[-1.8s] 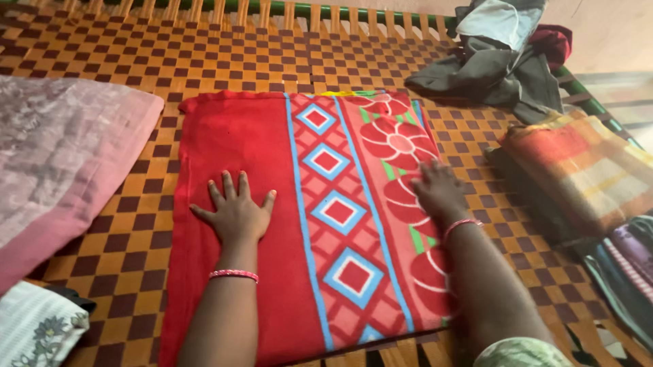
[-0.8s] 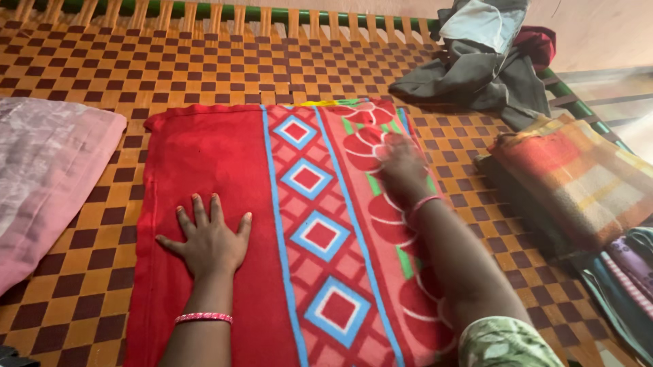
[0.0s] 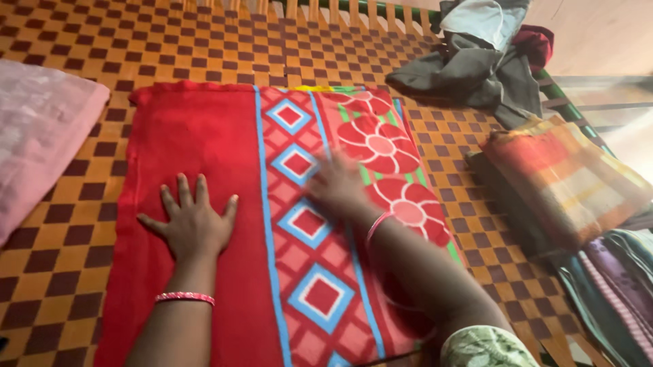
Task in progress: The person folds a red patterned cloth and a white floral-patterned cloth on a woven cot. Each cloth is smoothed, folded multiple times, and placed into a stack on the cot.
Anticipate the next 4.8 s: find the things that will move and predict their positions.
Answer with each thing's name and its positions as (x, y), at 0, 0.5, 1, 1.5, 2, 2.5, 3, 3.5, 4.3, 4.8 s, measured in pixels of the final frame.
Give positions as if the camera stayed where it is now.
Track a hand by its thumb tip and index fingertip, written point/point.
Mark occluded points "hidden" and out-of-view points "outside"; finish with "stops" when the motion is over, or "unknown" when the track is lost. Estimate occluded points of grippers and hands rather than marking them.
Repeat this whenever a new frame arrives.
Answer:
red patterned cloth: (273, 214) (273, 214) (305, 225) (286, 253) (284, 254) (286, 259) (294, 271) (306, 313) (280, 182) (277, 268)
left hand: (233, 200)/(196, 176) (210, 194)/(153, 177) (188, 200)/(163, 198) (155, 264)/(162, 244) (162, 255)/(164, 250) (158, 259)/(164, 249) (150, 251)/(158, 247) outside (12, 271)/outside (82, 322)/(42, 306)
right hand: (313, 201)/(313, 183) (393, 178)/(408, 167) (400, 185)/(402, 185) (430, 219)/(436, 225) (392, 174)/(391, 167) (446, 167)/(447, 164) (434, 228)/(435, 237) (599, 157)/(591, 147) (513, 204)/(514, 179) (453, 262)/(461, 235)

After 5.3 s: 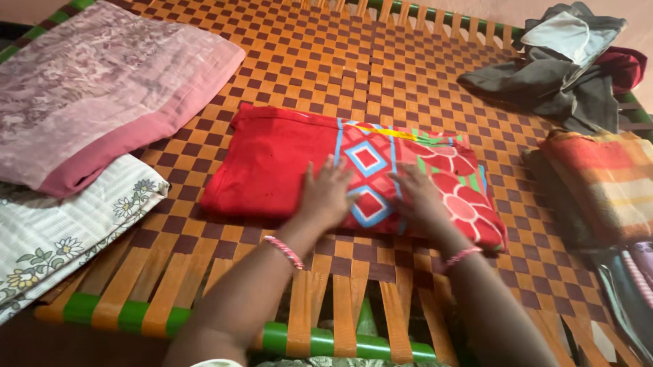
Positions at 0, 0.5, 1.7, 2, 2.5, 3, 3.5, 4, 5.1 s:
left hand: (360, 193)/(350, 167) (337, 201)/(318, 167) (277, 133)/(262, 112) (328, 161)/(317, 133) (360, 174)/(354, 149) (375, 187)/(361, 155) (373, 190)/(356, 151) (375, 191)/(353, 154) (373, 191)/(350, 153)
right hand: (394, 198)/(391, 173) (360, 218)/(365, 185) (363, 216)/(367, 185) (363, 216)/(366, 184) (361, 216)/(369, 184) (449, 178)/(452, 172) (405, 148)/(417, 128) (415, 148)/(423, 131) (455, 154)/(463, 139)

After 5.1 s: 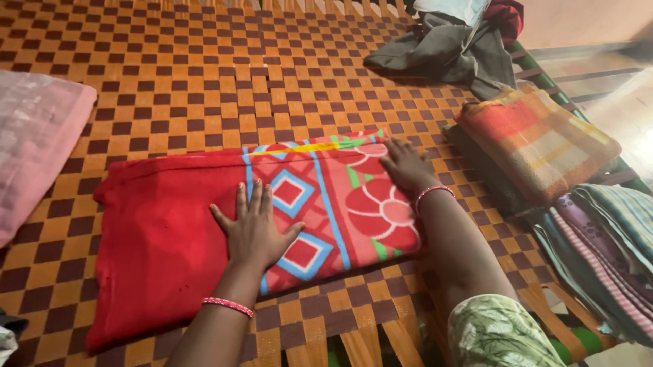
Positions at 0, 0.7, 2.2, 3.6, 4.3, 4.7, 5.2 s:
left hand: (303, 225)/(264, 185) (303, 224)/(262, 183) (303, 226)/(265, 186) (328, 252)/(294, 215) (264, 232)/(226, 196) (181, 207)/(144, 184) (325, 214)/(312, 181)
right hand: (380, 156)/(383, 135) (413, 190)/(421, 173) (426, 190)/(442, 166) (361, 216)/(369, 186) (364, 209)/(371, 180) stops

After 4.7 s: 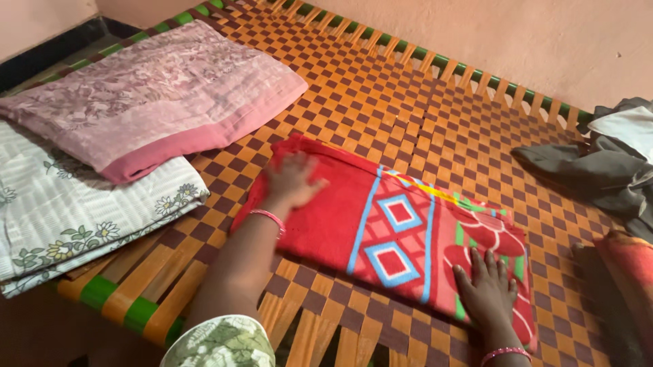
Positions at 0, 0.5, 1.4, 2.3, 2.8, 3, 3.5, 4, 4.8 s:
red patterned cloth: (388, 232) (388, 232) (388, 232) (379, 227) (435, 259) (395, 251) (341, 229) (421, 273) (421, 273)
left hand: (326, 183)/(311, 157) (424, 248)/(424, 218) (357, 223)/(346, 195) (390, 277)/(384, 242) (399, 250)/(407, 243) (309, 181)/(325, 189) (301, 201)/(289, 179) (368, 258)/(354, 222) (361, 262)/(348, 223)
right hand: (456, 269)/(475, 249) (459, 272)/(478, 251) (464, 271)/(484, 252) (528, 301)/(528, 288) (639, 283)/(624, 255) (480, 212)/(491, 190) (343, 227)/(343, 213) (374, 237)/(375, 218) (416, 247)/(421, 244)

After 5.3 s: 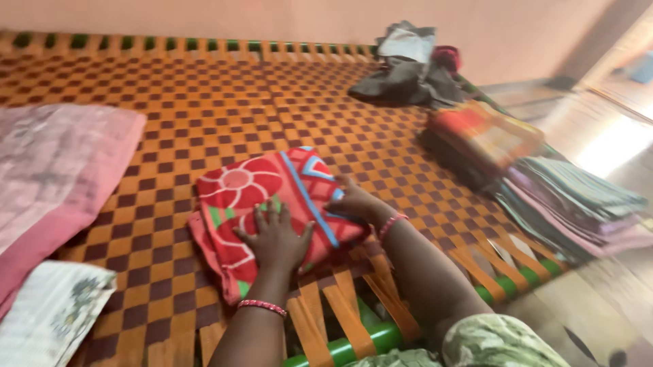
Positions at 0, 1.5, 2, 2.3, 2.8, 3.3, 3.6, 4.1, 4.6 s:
left hand: (311, 220)/(280, 199) (296, 225)/(271, 210) (329, 198)/(313, 185) (341, 168)/(322, 158) (326, 166)/(307, 145) (377, 166)/(355, 142) (336, 142)/(320, 129) (328, 155)/(311, 134) (390, 152)/(381, 136)
right hand: (326, 202)/(336, 173) (324, 226)/(318, 202) (328, 217)/(322, 202) (329, 215)/(321, 195) (329, 215)/(321, 196) (329, 219)/(317, 192) (327, 216)/(318, 193) (326, 215)/(316, 191) (329, 220)/(319, 196)

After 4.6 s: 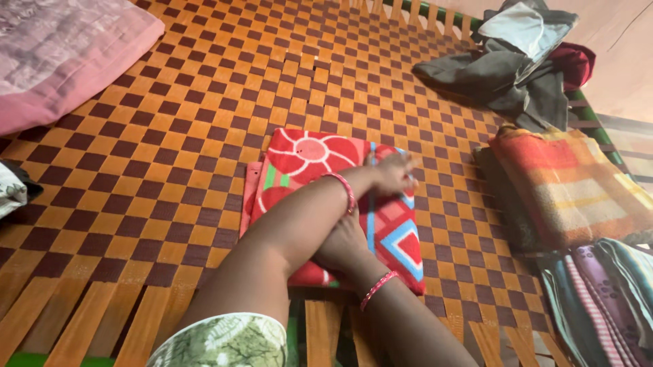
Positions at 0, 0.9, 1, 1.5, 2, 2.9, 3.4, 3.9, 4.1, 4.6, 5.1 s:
red patterned cloth: (337, 209) (406, 83) (367, 112) (319, 190) (320, 199) (320, 199) (320, 199) (320, 199) (320, 199) (320, 199) (314, 201)
left hand: (418, 183)/(419, 158) (389, 78)/(392, 69) (313, 118)/(318, 106) (256, 193)/(233, 197) (318, 210)/(314, 177) (350, 190)/(347, 169) (335, 160)/(330, 147) (371, 172)/(368, 148) (321, 136)/(310, 119) (318, 178)/(301, 150) (258, 166)/(246, 149)
right hand: (297, 233)/(303, 200) (336, 212)/(326, 197) (351, 205)/(350, 196) (417, 188)/(399, 185) (340, 207)/(338, 185) (329, 216)/(334, 187) (330, 214)/(333, 188) (330, 216)/(333, 190) (330, 217)/(330, 186) (331, 217)/(332, 190) (351, 201)/(352, 183)

